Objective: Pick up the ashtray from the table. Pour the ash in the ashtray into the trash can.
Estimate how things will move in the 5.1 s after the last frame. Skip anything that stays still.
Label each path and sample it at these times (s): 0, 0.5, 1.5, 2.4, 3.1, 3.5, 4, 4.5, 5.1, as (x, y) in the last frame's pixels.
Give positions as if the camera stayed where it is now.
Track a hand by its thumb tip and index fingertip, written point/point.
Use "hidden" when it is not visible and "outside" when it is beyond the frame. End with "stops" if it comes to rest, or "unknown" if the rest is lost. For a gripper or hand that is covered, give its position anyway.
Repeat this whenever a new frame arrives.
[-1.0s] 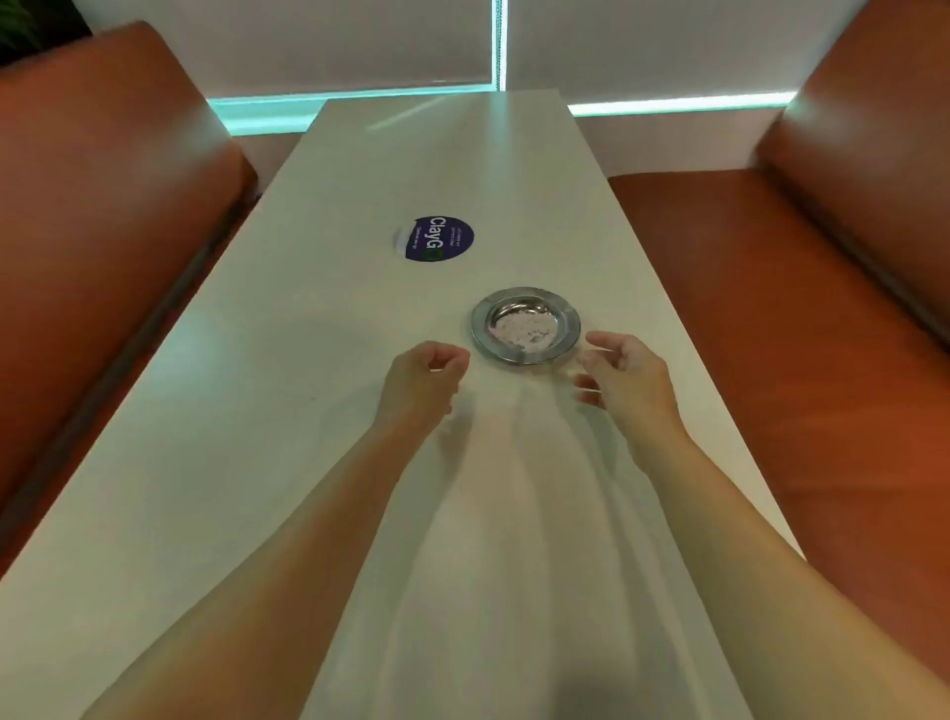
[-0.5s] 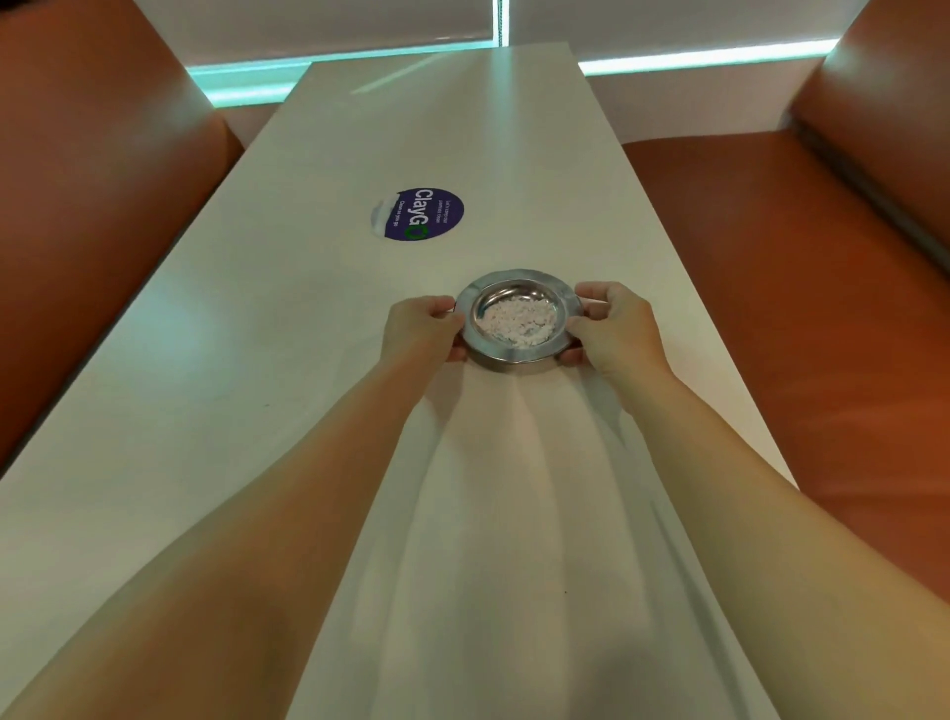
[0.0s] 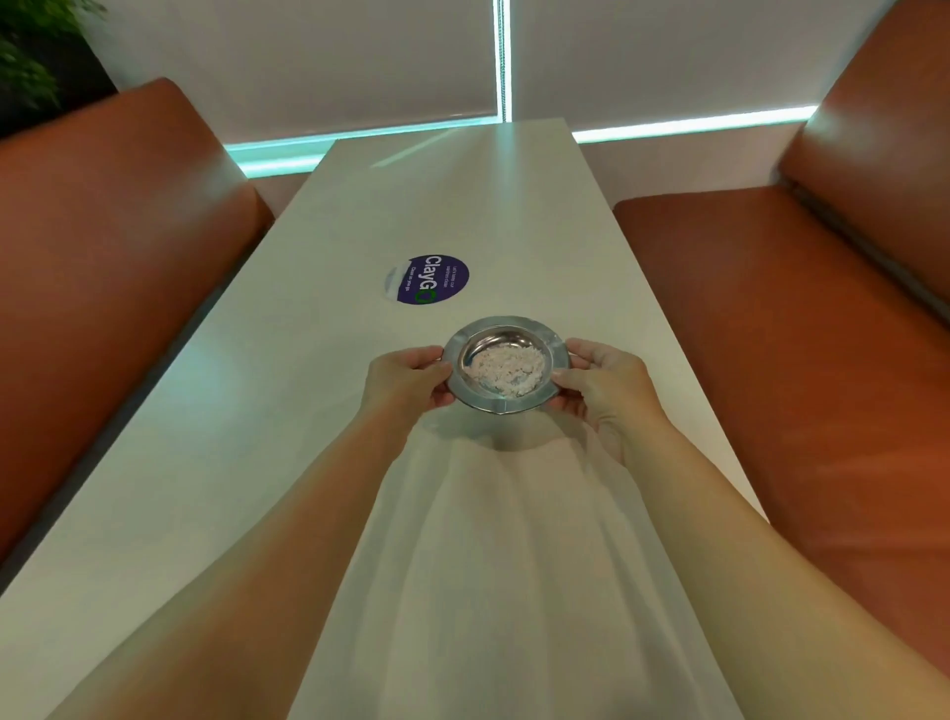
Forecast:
round metal ashtray: (505, 364) (519, 382) hidden hidden outside outside outside outside outside
left hand: (448, 363)/(447, 350) (430, 380)/(438, 355) unknown
right hand: (548, 378)/(549, 344) (579, 389)/(577, 368) unknown

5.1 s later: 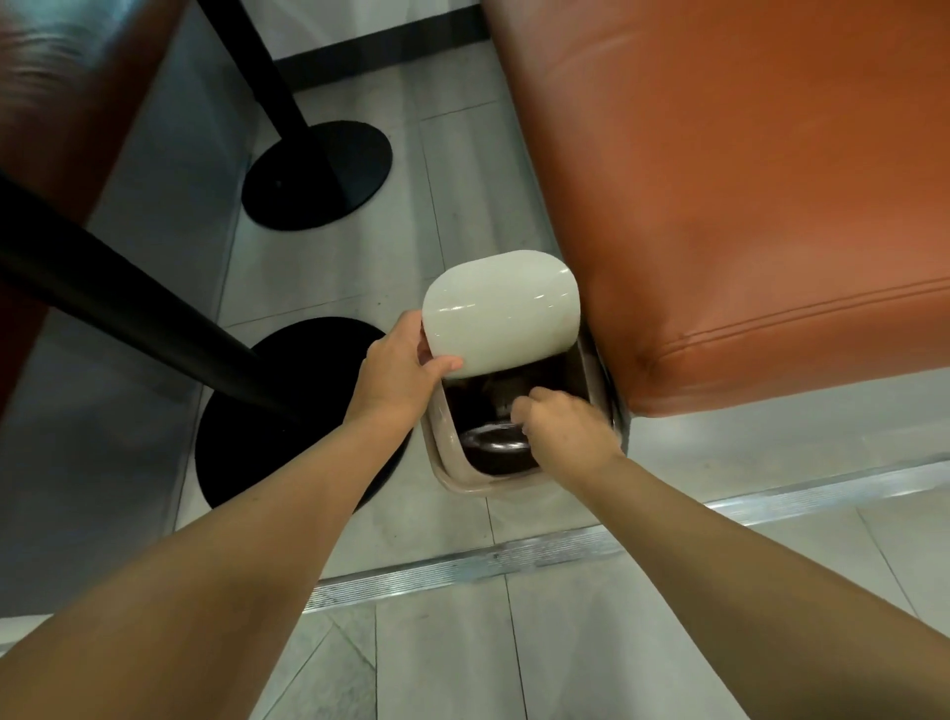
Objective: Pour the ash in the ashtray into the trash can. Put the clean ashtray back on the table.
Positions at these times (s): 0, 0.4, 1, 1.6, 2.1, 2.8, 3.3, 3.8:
round metal ashtray: (499, 436) (516, 399) hidden hidden hidden hidden outside outside
white trash can lid: (502, 312) (504, 317) (514, 434) (514, 434) hidden hidden hidden hidden
right hand: (536, 420)/(515, 410) (565, 384)/(557, 377) unknown

